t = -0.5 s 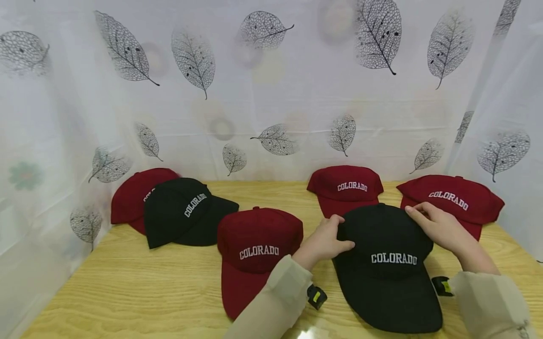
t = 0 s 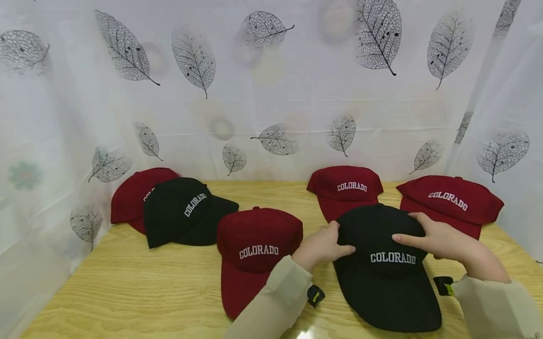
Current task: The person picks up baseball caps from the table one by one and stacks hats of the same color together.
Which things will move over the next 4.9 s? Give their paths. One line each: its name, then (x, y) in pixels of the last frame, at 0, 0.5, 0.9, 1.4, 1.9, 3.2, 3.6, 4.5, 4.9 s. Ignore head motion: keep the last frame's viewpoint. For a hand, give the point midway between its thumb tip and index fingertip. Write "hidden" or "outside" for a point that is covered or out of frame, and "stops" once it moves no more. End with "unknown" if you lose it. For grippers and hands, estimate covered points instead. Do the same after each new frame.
right hand: (405, 227) (401, 223) (401, 224) (401, 224) (402, 217) (398, 219) stops

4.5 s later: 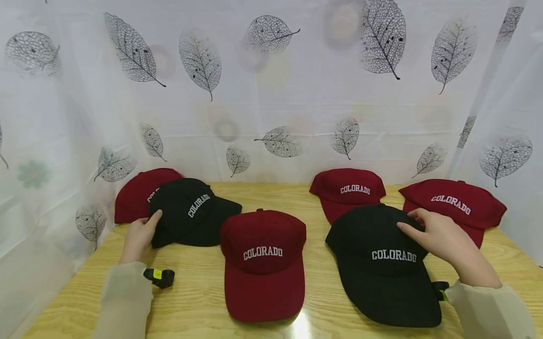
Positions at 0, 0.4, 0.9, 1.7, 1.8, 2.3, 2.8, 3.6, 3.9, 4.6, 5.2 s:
black Colorado baseball cap: (190, 213) (190, 213) (190, 213) (180, 201) (179, 199) (189, 193) (201, 191) (221, 193) (227, 193) (247, 194) (261, 195)

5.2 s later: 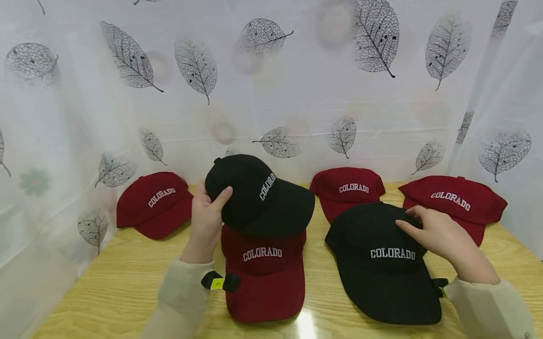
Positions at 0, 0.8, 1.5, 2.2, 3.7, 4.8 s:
black Colorado baseball cap: (256, 196) (274, 198) (292, 201) (306, 206) (344, 249) (370, 258)
left hand: (225, 180) (244, 181) (260, 181) (272, 180) (311, 212) (324, 221)
right hand: (400, 219) (401, 219) (400, 218) (401, 218) (392, 204) (406, 210)

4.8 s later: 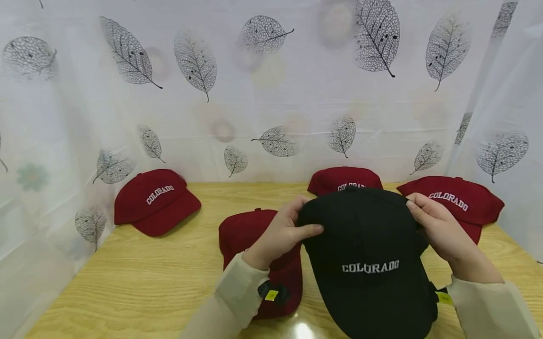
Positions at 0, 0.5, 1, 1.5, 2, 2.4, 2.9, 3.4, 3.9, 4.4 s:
black Colorado baseball cap: (368, 258) (374, 251) (376, 248) (384, 244) (388, 239) (386, 240) (385, 244) (385, 249) (385, 254) (385, 260)
left hand: (322, 221) (322, 215) (326, 217) (326, 215) (333, 236) (340, 248) (348, 257) (349, 261) (349, 269) (333, 238)
right hand: (404, 210) (419, 200) (424, 197) (440, 196) (447, 191) (436, 196) (420, 210) (418, 218) (416, 227) (421, 226)

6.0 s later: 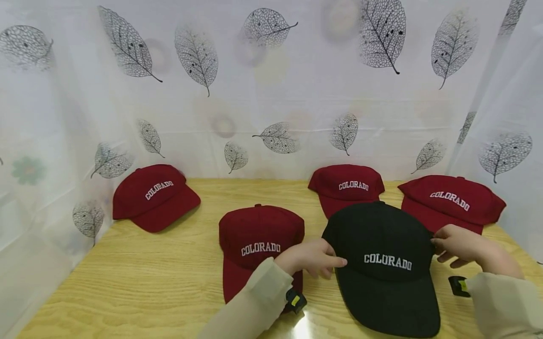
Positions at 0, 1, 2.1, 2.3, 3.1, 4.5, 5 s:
left hand: (341, 268) (351, 274) stops
right hand: (432, 247) (417, 261) (413, 266) (416, 270) (425, 285) (429, 251) unknown

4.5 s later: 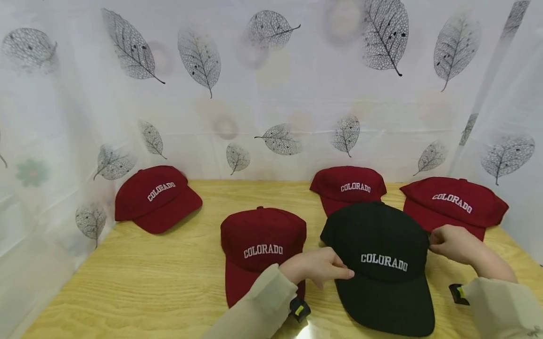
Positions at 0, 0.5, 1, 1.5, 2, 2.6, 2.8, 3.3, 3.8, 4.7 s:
red Colorado baseball cap: (454, 207) (454, 205) (454, 203) (454, 201) (444, 205) (444, 206) (444, 205) (443, 196) (436, 179) (383, 162)
left hand: (350, 280) (350, 278) (350, 278) (350, 278) (350, 278) (350, 278) (349, 277) (338, 253) (314, 219) (293, 187)

